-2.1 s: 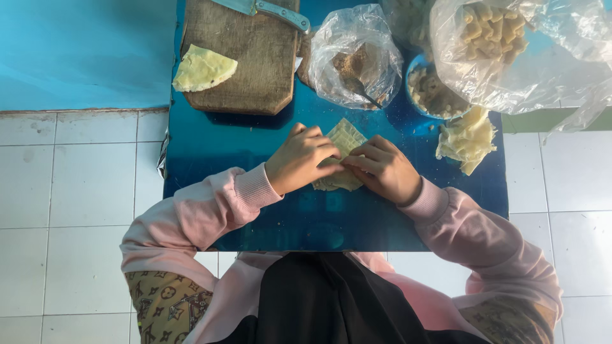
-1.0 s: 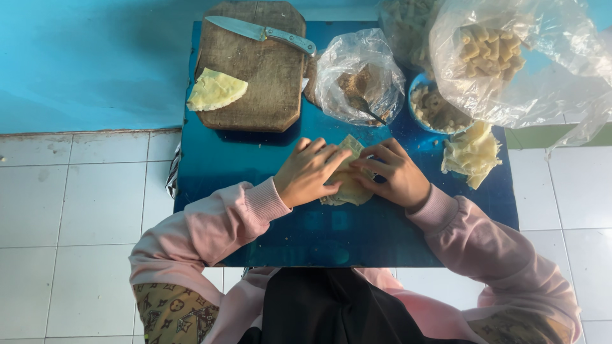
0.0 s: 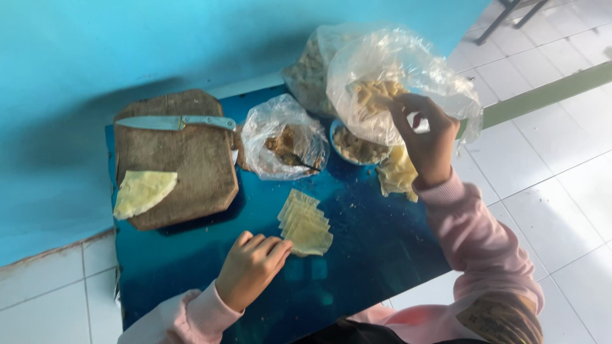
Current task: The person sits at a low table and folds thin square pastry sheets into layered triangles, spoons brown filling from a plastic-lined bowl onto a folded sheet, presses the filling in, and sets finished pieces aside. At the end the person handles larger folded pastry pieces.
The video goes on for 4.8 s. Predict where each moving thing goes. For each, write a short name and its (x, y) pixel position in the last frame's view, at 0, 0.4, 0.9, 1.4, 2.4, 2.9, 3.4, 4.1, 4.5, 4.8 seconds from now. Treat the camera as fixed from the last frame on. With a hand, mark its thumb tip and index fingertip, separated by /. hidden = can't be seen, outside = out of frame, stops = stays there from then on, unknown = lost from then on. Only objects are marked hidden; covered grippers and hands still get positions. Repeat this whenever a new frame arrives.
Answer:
small dark spoon: (297, 161) (297, 161) (293, 161) (292, 141) (299, 150) (319, 231) (311, 238) (308, 236) (306, 246) (315, 238)
small yellow pastry roll: (384, 101) (361, 89) hidden hidden hidden hidden hidden hidden hidden hidden
left hand: (287, 254)/(286, 245) (276, 258)/(285, 249) (270, 252)/(272, 246) (265, 261)/(270, 251) (269, 265)/(271, 258) (280, 261)/(277, 257) (282, 259)/(279, 255) (281, 263)/(281, 257) stops
right hand: (392, 110)/(396, 102) (360, 88)/(369, 80) (288, 169)/(292, 155) (282, 155)/(275, 144) (295, 160)/(288, 150) (329, 239)/(316, 231) (327, 251)/(310, 244) (326, 253)/(305, 244) (323, 258)/(299, 252) (332, 257)/(310, 245)

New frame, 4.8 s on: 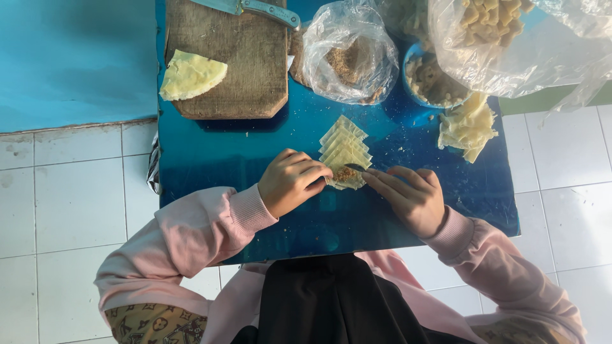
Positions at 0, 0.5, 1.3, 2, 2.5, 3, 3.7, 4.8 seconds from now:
small dark spoon: (361, 169) (364, 84) stops
left hand: (324, 181)/(326, 175) (333, 181)/(334, 173) (341, 179)/(347, 168) (336, 184)/(339, 170) (338, 179)/(336, 167) (342, 185)/(338, 168) (345, 171)/(337, 168) (342, 170)/(339, 164)
right hand: (384, 190)/(367, 172) (367, 86)/(368, 77) (375, 171)/(370, 163) (361, 171)/(353, 160) (368, 173)/(352, 163) (373, 179)/(354, 171) (360, 165)/(358, 157) (363, 175)/(359, 164)

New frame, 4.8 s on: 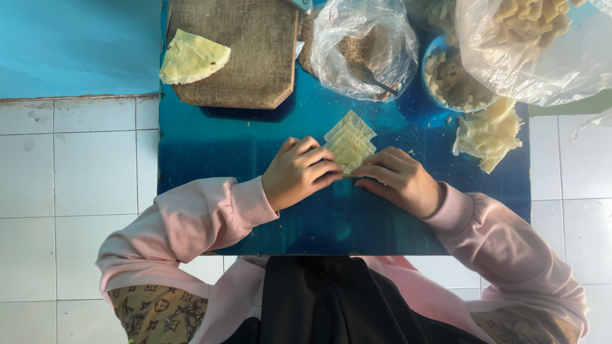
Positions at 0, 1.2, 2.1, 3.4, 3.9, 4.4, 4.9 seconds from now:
right hand: (360, 186)/(357, 173) (360, 180)/(359, 166) (360, 179)/(363, 154) (359, 185)/(358, 172) (355, 174)/(353, 167) stops

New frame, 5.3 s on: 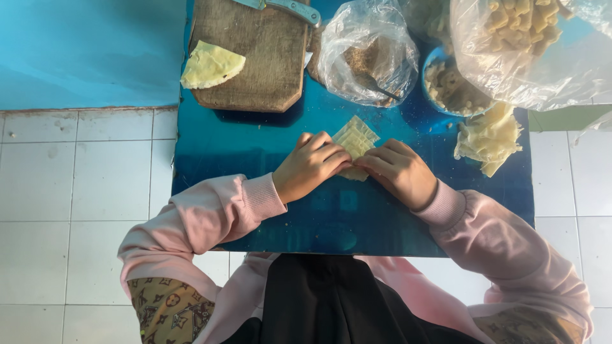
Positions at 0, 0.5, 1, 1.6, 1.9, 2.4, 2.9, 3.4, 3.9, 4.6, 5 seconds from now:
small dark spoon: (376, 88) (376, 88) (376, 88) (376, 88) (376, 88) (376, 88) (376, 88) (376, 88) (376, 88) (378, 69) (371, 68)
thin yellow pastry wrapper: (353, 163) (357, 155) (358, 154) (361, 137) (358, 127) (357, 116) (390, 105) outside hidden hidden hidden
left hand: (345, 169)/(346, 161) (347, 166)/(352, 157) (350, 161)/(351, 153) (354, 143)/(352, 137) (349, 140)/(354, 117) (330, 156)/(335, 141) (335, 153)/(344, 147) (336, 157)/(350, 151) (335, 164)/(340, 157) (317, 156)/(326, 154) (313, 156)/(322, 156)
right hand: (366, 172)/(358, 159) (368, 170)/(361, 155) (367, 161)/(363, 150) (369, 149)/(364, 134) (370, 140)/(365, 122) (367, 128)/(365, 109) (403, 114)/(407, 95) (580, 0)/outside (514, 31)/(539, 3) (387, 80)/(380, 54) (365, 73)/(363, 60)

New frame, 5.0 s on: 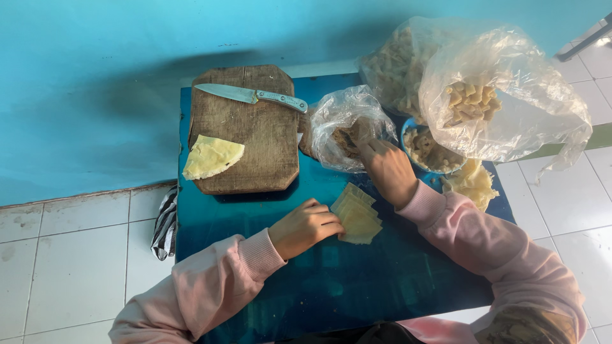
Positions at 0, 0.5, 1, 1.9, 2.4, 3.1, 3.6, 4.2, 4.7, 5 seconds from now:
small dark spoon: (356, 141) (369, 144) (374, 216) (367, 221) (366, 221) (373, 196) (366, 156) stops
left hand: (331, 234)/(339, 233) (331, 237)/(342, 235) (349, 235)/(347, 229) (352, 232)/(349, 225) (351, 234)/(349, 226) (352, 233)/(351, 225) (354, 229)/(357, 217) (346, 222)/(355, 217) stops
right hand: (364, 155)/(361, 146) (380, 158)/(379, 148) (399, 227)/(394, 216) (393, 228)/(387, 217) (393, 230)/(386, 220) (398, 207)/(394, 198) (383, 168)/(373, 149) (392, 222)/(383, 218) (378, 219)/(369, 211) (374, 224)/(367, 213)

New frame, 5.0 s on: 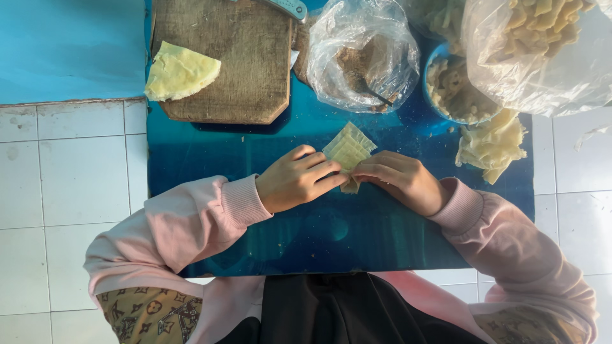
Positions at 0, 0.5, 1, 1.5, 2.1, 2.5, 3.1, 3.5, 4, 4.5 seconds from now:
thin yellow pastry wrapper: (351, 174) (351, 176) (349, 175) (353, 175) (362, 172) (360, 172) (355, 171) (352, 170) (349, 166) (345, 162)
left hand: (332, 181)/(341, 177) (333, 184)/(343, 176) (332, 186)/(337, 180) (344, 198)/(341, 181) (353, 181)/(355, 173) (350, 183)/(349, 177) (345, 178)/(339, 172) (344, 176)/(333, 165) (338, 178)/(331, 171) (332, 166)/(326, 160)
right hand: (365, 185)/(358, 172) (364, 185)/(360, 167) (376, 190)/(353, 183) (366, 193)/(363, 182) (373, 184)/(370, 177) (376, 182)/(370, 174) (369, 179)/(367, 170) (363, 172)/(371, 163) (364, 176)/(360, 165) (360, 163)/(366, 159)

